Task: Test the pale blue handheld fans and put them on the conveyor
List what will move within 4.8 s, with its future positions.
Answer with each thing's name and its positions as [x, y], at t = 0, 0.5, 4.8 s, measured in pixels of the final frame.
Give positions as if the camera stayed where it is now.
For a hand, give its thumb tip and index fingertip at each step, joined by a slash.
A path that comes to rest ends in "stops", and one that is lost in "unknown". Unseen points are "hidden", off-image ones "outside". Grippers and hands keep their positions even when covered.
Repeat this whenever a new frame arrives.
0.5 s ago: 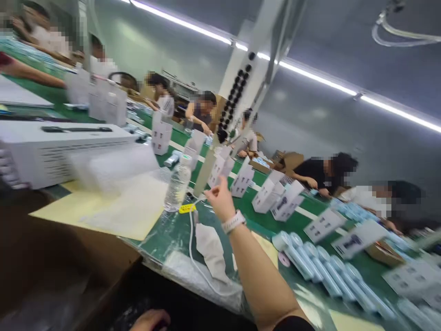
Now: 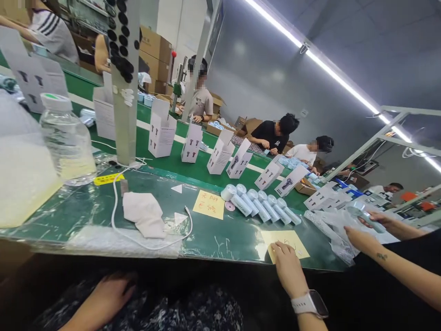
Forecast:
left hand: [128, 288]/[136, 286] [123, 291]/[126, 290] unknown
right hand: [280, 255]/[269, 248] [289, 267]/[276, 255] [110, 134]/[120, 130]

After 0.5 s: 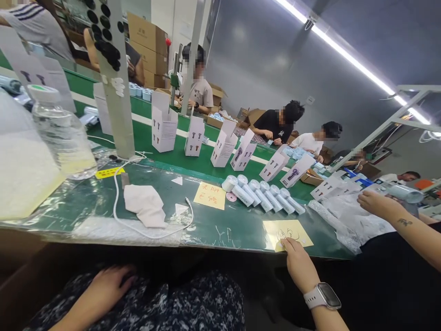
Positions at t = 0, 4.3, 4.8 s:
right hand: [292, 254]/[278, 243] [104, 125]/[115, 121] [260, 220]/[256, 219]

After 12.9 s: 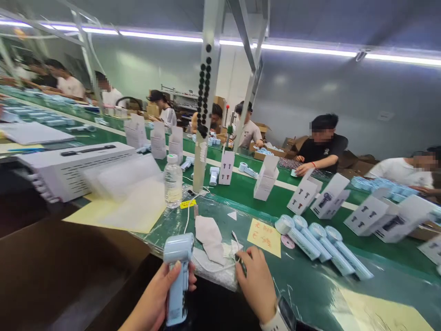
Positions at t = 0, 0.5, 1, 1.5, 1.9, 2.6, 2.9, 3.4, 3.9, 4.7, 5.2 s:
pale blue handheld fan: [178, 274] [201, 222] [202, 228] [198, 227] [198, 223] [199, 224] [199, 226] [199, 227] [192, 236] [182, 236] [180, 237]
white charging cable: [207, 270] [218, 252] stops
left hand: [184, 260]/[188, 262] [208, 218]/[204, 220] [206, 221]/[207, 222] [207, 226]/[204, 221] [202, 222]/[206, 218] [206, 221]/[207, 219] [208, 221]/[205, 219] [207, 225]/[204, 219] [196, 229]/[199, 226] [177, 230]/[192, 228] [176, 229]/[191, 229]
right hand: [241, 261]/[233, 257] [247, 246]/[243, 242] unknown

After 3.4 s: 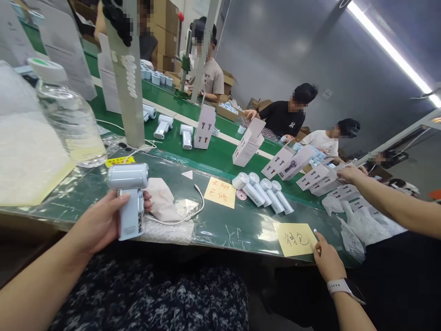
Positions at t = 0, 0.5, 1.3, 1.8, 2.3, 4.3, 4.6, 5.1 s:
pale blue handheld fan: [130, 198] [118, 211] [96, 213] [94, 214] [97, 215] [84, 218] [87, 218] [85, 215]
left hand: [139, 196]/[141, 186] [122, 202]/[131, 195] [81, 207]/[119, 200] [79, 207]/[118, 200] [84, 206]/[119, 201] [81, 202]/[105, 211] [87, 201]/[106, 212] [87, 198]/[108, 208]
right hand: [315, 247]/[312, 233] [201, 163]/[219, 153] [133, 105]/[147, 104] [131, 105]/[146, 105] [129, 115]/[134, 117] [135, 112]/[141, 115] stops

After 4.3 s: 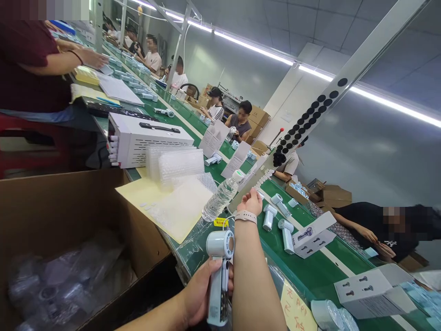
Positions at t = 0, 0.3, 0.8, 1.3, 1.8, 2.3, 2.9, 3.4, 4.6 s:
pale blue handheld fan: [219, 274] [219, 274] [220, 271] [230, 272] [234, 273] [233, 267] [225, 254] [229, 263] outside
pale blue handheld fan: [269, 217] [269, 217] [269, 217] [269, 217] [299, 225] [284, 263] [254, 259] [273, 273] [304, 324]
pale blue handheld fan: [287, 235] [287, 235] [287, 235] [287, 235] [305, 234] [278, 250] [244, 265] stops
pale blue handheld fan: hidden hidden [263, 205] [263, 205] [263, 205] [263, 205] [268, 213] [259, 243] outside
left hand: [225, 259]/[229, 273] [224, 257]/[228, 275] [227, 257]/[231, 272] [243, 262]/[237, 263] [245, 257]/[245, 271] [238, 250]/[243, 255] [224, 248]/[237, 256] [227, 255]/[246, 268] [279, 330]/outside
right hand: [255, 188]/[255, 188] [255, 188]/[255, 188] [254, 186]/[255, 187] [276, 213]/[278, 213] [285, 225]/[288, 226] [259, 277]/[261, 266] [258, 220]/[261, 217] [257, 275]/[255, 255] outside

